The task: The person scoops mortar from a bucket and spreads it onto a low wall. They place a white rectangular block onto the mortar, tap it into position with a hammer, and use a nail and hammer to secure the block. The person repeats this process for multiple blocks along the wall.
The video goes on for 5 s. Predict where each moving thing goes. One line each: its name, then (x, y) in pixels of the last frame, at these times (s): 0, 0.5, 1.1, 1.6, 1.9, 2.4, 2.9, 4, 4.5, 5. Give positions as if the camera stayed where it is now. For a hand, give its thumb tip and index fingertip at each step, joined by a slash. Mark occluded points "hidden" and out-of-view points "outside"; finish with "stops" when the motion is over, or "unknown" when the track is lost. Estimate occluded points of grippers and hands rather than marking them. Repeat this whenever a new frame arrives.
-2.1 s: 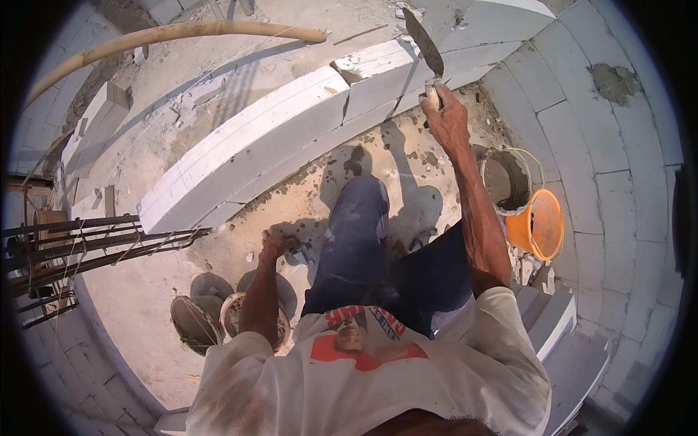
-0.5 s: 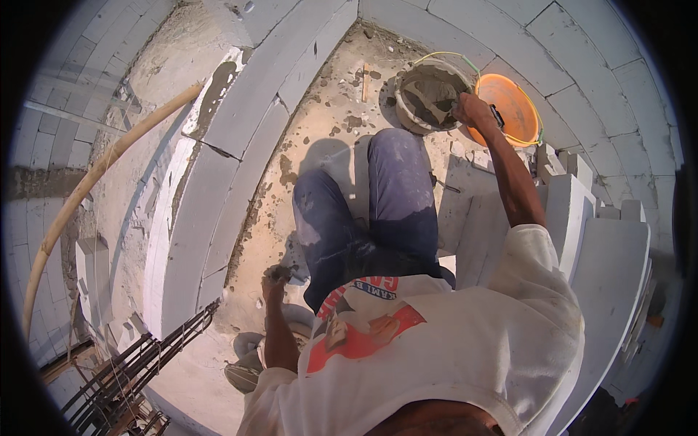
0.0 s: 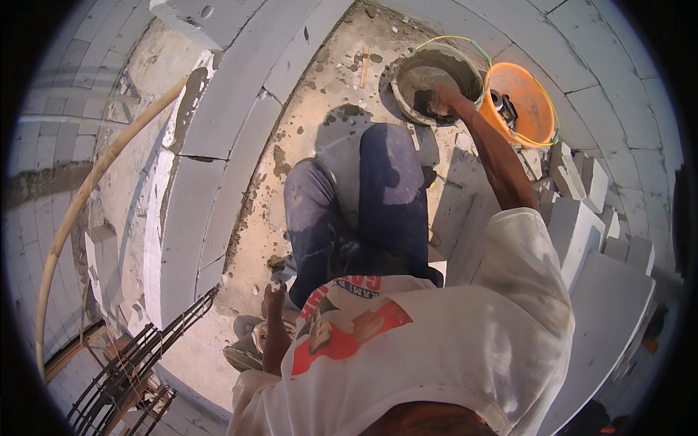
pointed trowel with wooden handle: (425, 98) (386, 82) (176, 201) (157, 263) (205, 324) (358, 89) (411, 96) (152, 280) (146, 281) (177, 308)
left hand: (283, 284)/(269, 284) (288, 279)/(276, 275) (298, 275)/(284, 275) (305, 267)/(289, 267) (304, 264)/(285, 267) (301, 275)/(287, 269) (273, 291)/(263, 291) (300, 274)/(280, 283) (296, 267)/(276, 281) (299, 269)/(271, 275)
right hand: (432, 105)/(429, 100) (400, 108)/(408, 117) (210, 222)/(205, 209) (195, 282)/(182, 267) (236, 323)/(223, 313) (377, 113)/(397, 104) (414, 96)/(420, 94) (186, 287)/(184, 275) (167, 272)/(161, 267) (207, 300)/(186, 299)

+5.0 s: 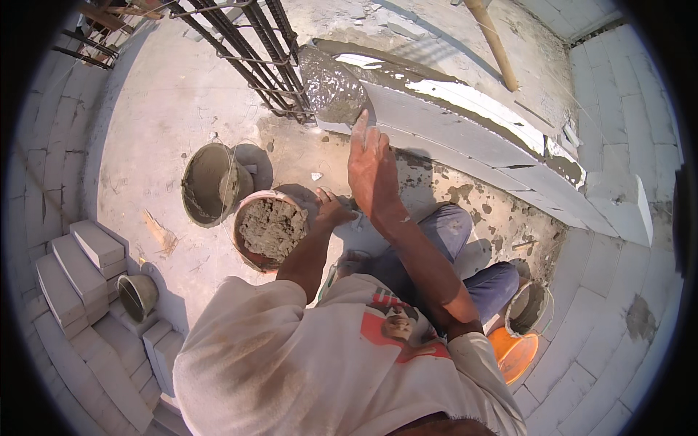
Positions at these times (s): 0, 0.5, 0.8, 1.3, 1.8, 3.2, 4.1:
pointed trowel with wooden handle: (338, 96) (528, 230) (520, 311) (508, 294) (533, 292) (509, 122) (509, 310)
left hand: (358, 226)/(334, 189) (347, 217)/(317, 190) (325, 204)/(313, 188) (324, 198)/(315, 178) (313, 195)/(309, 184) (325, 212)/(312, 195) (317, 193)/(306, 186)
right hand: (362, 150)/(365, 119) (502, 265)/(505, 261) (519, 325)/(519, 331) (507, 300)/(507, 300) (520, 307)/(515, 312) (503, 181)/(513, 168) (508, 314)/(505, 319)

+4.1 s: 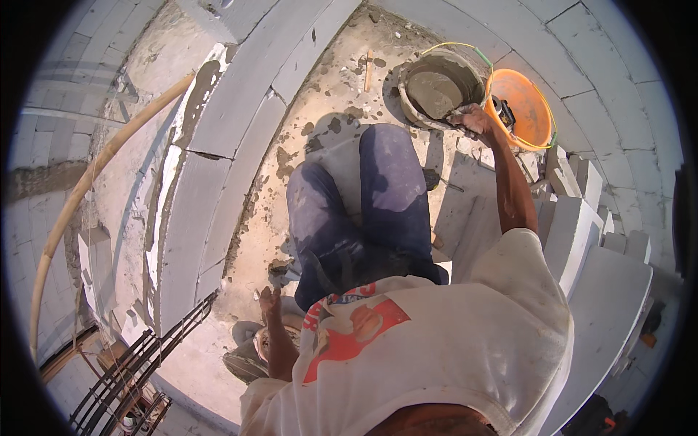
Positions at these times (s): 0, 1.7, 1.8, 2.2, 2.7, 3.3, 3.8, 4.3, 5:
pointed trowel with wooden handle: (447, 113) (456, 93) (453, 94) (429, 102) (413, 82) (240, 42) outside (253, 19) (441, 100)
left hand: (276, 286)/(270, 292) (280, 274)/(281, 281) (279, 274)/(280, 282) (275, 291)/(274, 287) (281, 277)/(273, 273) (287, 274)/(280, 272) (286, 277)/(281, 275) (275, 280)/(268, 278) (283, 237)/(283, 235)
right hand: (451, 117)/(459, 121) (472, 99)/(478, 97) (468, 99)/(473, 96) (438, 107)/(442, 106) (429, 104)/(434, 96) (262, 39)/(273, 49) outside (265, 20)/(276, 32) (464, 107)/(463, 101)

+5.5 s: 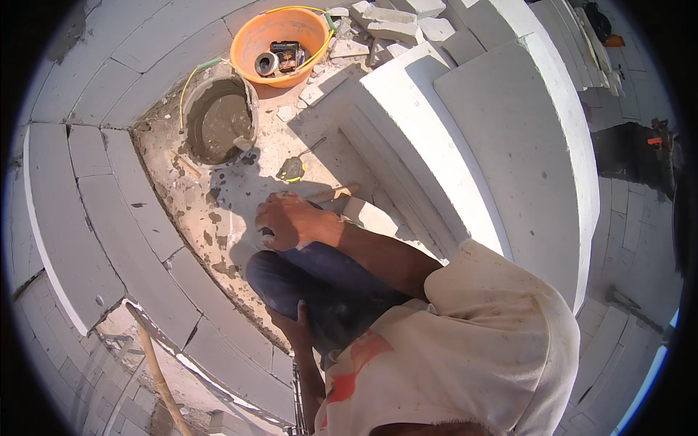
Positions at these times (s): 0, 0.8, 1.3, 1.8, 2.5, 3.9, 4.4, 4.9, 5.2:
white rectangular block: (526, 163) (535, 146) (456, 237) outside (171, 381) (169, 347) (180, 363) (185, 371) (185, 374)
left hand: (303, 303)/(267, 305) (314, 400)/(296, 387) outside outside outside (241, 418)/(209, 415) (239, 420)/(206, 415) stops
right hand: (272, 243)/(258, 224) (539, 235)/(559, 195) (540, 319)/(542, 235) outside (205, 425)/(200, 435) (195, 392)/(193, 399) (193, 387)/(187, 398) (190, 389)/(184, 402) (189, 391)/(183, 404)

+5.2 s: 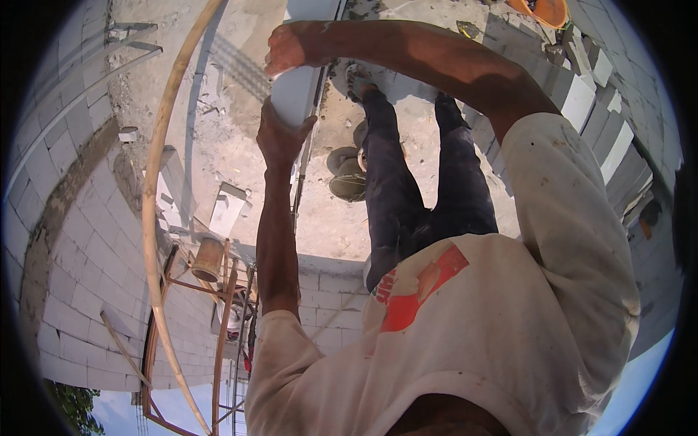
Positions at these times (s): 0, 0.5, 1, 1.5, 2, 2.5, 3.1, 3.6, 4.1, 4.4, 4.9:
white rectangular block: (304, 46) (308, 45) (307, 44) (315, 33) (271, 38) (291, 28) (313, 28) (316, 11) (312, 19) (314, 19) (315, 64)
claw hammer with wooden handle: (458, 50) (458, 50) (458, 50) (458, 50) (459, 51) (454, 49) outside outside outside outside outside
left hand: (315, 120)/(273, 96) (322, 119)/(279, 96) (324, 121)/(281, 95) (308, 82)/(282, 72) (253, 72)/(246, 80) (277, 56)/(270, 79) (308, 45)/(298, 50) (300, 49)/(291, 52) (300, 52)/(289, 54) (303, 50)/(292, 54) (312, 38)/(301, 46)
right hand: (312, 58)/(284, 64) (302, 62)/(287, 65) (301, 61)/(288, 65) (441, 114)/(444, 118) (460, 71)/(466, 60) (461, 60)/(466, 56) (469, 4)/outside outside outside outside outside

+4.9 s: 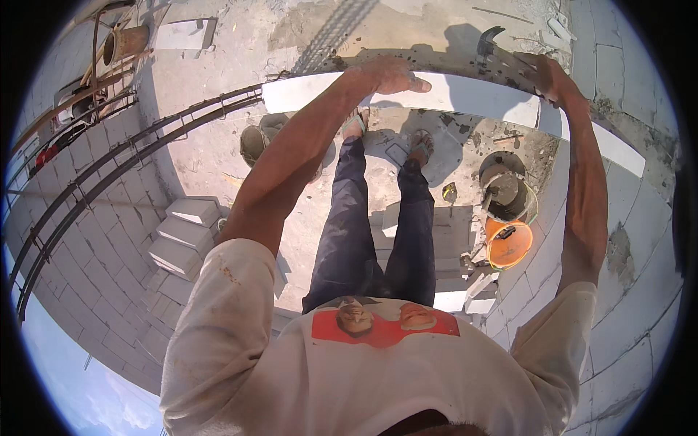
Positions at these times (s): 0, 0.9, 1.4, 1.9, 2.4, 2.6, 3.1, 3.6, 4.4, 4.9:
white rectangular block: (398, 93) (379, 87) (374, 80) (371, 81) (371, 82) (377, 90) (409, 91) (427, 88) (426, 86) (408, 92)
claw hammer with wooden handle: (513, 59) (249, 39) (257, 49) (284, 63) (338, 38) (445, 102) (478, 132) (542, 61) (494, 47) (524, 155)
left hand: (429, 89)/(411, 75) (408, 82)/(392, 66) (401, 74)/(391, 66) (399, 75)/(395, 71) (409, 85)/(387, 61) (402, 91)/(375, 64) (385, 94)/(360, 68) (451, 93)/(444, 74) (451, 95)/(445, 75) (454, 98)/(451, 78)
right hand: (530, 75)/(524, 55) (255, 53)/(243, 44) (261, 59)/(253, 51) (262, 71)/(258, 69) (303, 82)/(299, 58) (414, 144)/(429, 130) (475, 155)/(481, 156) (557, 91)/(565, 85) (511, 60)/(512, 52) (520, 164)/(538, 152)

